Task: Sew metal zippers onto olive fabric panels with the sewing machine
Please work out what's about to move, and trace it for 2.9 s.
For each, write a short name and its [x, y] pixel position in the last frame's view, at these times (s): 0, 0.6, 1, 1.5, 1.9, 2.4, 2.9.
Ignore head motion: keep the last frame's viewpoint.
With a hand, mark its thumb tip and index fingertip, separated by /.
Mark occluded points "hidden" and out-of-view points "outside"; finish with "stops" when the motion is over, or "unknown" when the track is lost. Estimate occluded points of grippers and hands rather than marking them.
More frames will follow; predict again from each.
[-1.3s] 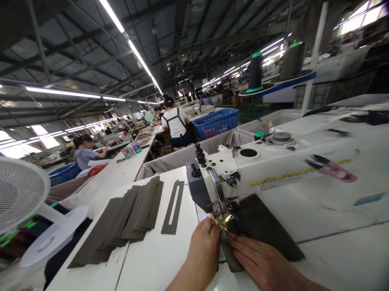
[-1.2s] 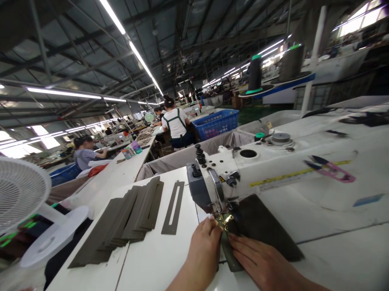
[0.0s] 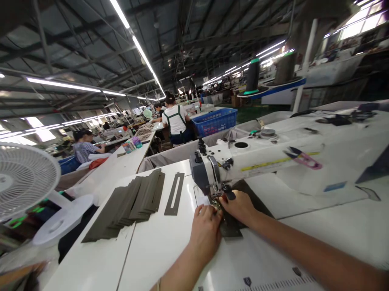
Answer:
olive fabric panel with zipper: [246, 204] [246, 202] [242, 199] [240, 199] [243, 198] [241, 194] [240, 195]
left hand: [216, 227]/[224, 214] [221, 222]/[227, 218] [216, 217]/[223, 212] [218, 220]/[222, 219] [217, 217]/[221, 215] [216, 211]/[219, 209] [216, 210]/[217, 211]
right hand: [224, 197]/[225, 201] [234, 229]/[221, 216] [232, 218]/[219, 209] [233, 222]/[222, 216] [229, 216]/[222, 212] [227, 206]/[218, 206] [226, 205]/[219, 208]

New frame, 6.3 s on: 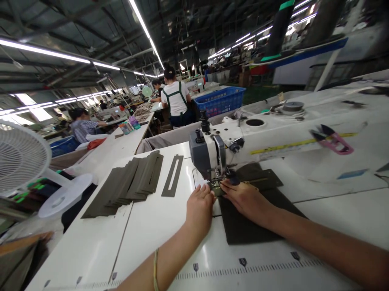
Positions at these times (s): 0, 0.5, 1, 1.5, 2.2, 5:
olive fabric panel with zipper: [258, 206] [260, 203] [254, 200] [254, 199] [254, 198] hidden
left hand: [215, 197]/[218, 200] [215, 195]/[219, 197] [213, 189]/[215, 194] stops
right hand: [227, 192]/[219, 189] [228, 192]/[217, 190] [226, 187]/[217, 189] [221, 187]/[217, 189] [221, 184]/[219, 190] unknown

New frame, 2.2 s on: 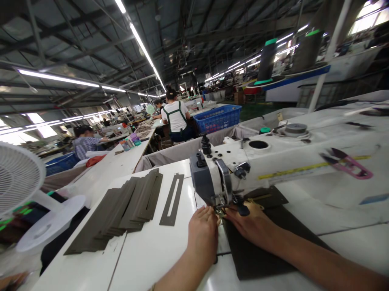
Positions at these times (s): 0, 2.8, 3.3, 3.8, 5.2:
olive fabric panel with zipper: hidden hidden hidden outside [298, 279]
slotted olive zipper facing strip: [172, 199] hidden hidden [191, 252] [194, 260]

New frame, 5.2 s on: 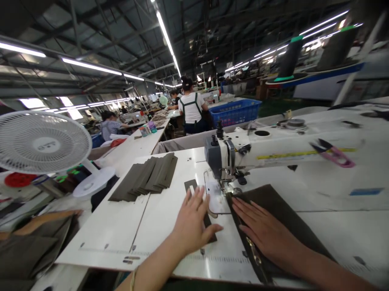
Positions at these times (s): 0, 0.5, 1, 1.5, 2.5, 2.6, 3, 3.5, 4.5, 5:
olive fabric panel with zipper: [274, 226] [271, 230] [268, 240] [268, 228] [265, 225] [266, 223] [257, 207] [258, 206] [260, 218] [258, 216]
slotted olive zipper facing strip: [200, 210] [221, 242] [238, 239] [236, 231] [236, 224] [235, 224] [233, 212] [235, 214] [236, 221] [235, 218]
left hand: [222, 234]/[213, 201] [207, 247]/[215, 228] [225, 211]/[230, 207] [226, 210]/[229, 206] [222, 213]/[231, 207] [225, 212]/[232, 207] [226, 196]/[229, 196] [227, 197]/[230, 195] [226, 202]/[228, 197] [225, 202]/[228, 200]
right hand: [241, 226]/[231, 207] [241, 217]/[231, 204] [244, 223]/[228, 205] [242, 219]/[229, 200] [241, 224]/[228, 200] [242, 225]/[227, 202] [242, 210]/[226, 193] [243, 210]/[228, 192] [223, 185]/[226, 187] [235, 182]/[237, 185]

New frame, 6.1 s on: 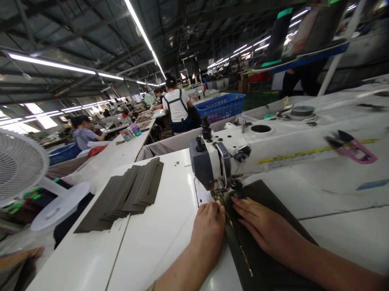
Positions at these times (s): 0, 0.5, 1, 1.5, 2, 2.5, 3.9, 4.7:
olive fabric panel with zipper: [266, 234] [263, 227] [272, 226] [274, 226] [272, 221] [265, 210] [249, 199] [250, 200]
slotted olive zipper facing strip: [238, 239] [236, 231] [230, 215] [232, 222] [234, 225] [230, 213] [225, 203] [230, 208]
left hand: [224, 215]/[226, 209] [219, 209]/[223, 207] [216, 236]/[229, 222] [221, 241]/[234, 231] [233, 237]/[235, 229] [229, 219]/[229, 212] [214, 218]/[223, 212] [219, 225]/[232, 215]
right hand: [245, 219]/[231, 206] [241, 209]/[227, 199] [259, 286]/[241, 262] [261, 281]/[240, 267] [259, 276]/[240, 266] [253, 244]/[234, 242] [232, 199]/[233, 206] [233, 199]/[234, 205]

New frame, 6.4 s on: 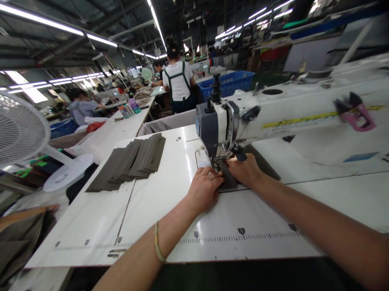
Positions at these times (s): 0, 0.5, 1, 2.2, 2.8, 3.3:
olive fabric panel with zipper: [246, 167] [247, 167] [249, 166] [246, 163] [243, 159] [243, 158]
slotted olive zipper facing strip: [226, 174] [221, 173] [223, 173] [222, 168] [220, 165] [219, 165]
left hand: [216, 188]/[226, 181] [213, 184]/[221, 182] [221, 183]/[224, 182] [220, 183]/[222, 182] [215, 172]/[218, 172] [214, 172]/[216, 172]
right hand: [227, 162]/[229, 166] [230, 188]/[221, 183] [233, 184]/[221, 183] [234, 179]/[221, 177] [230, 167]/[221, 170] [228, 167]/[218, 166]

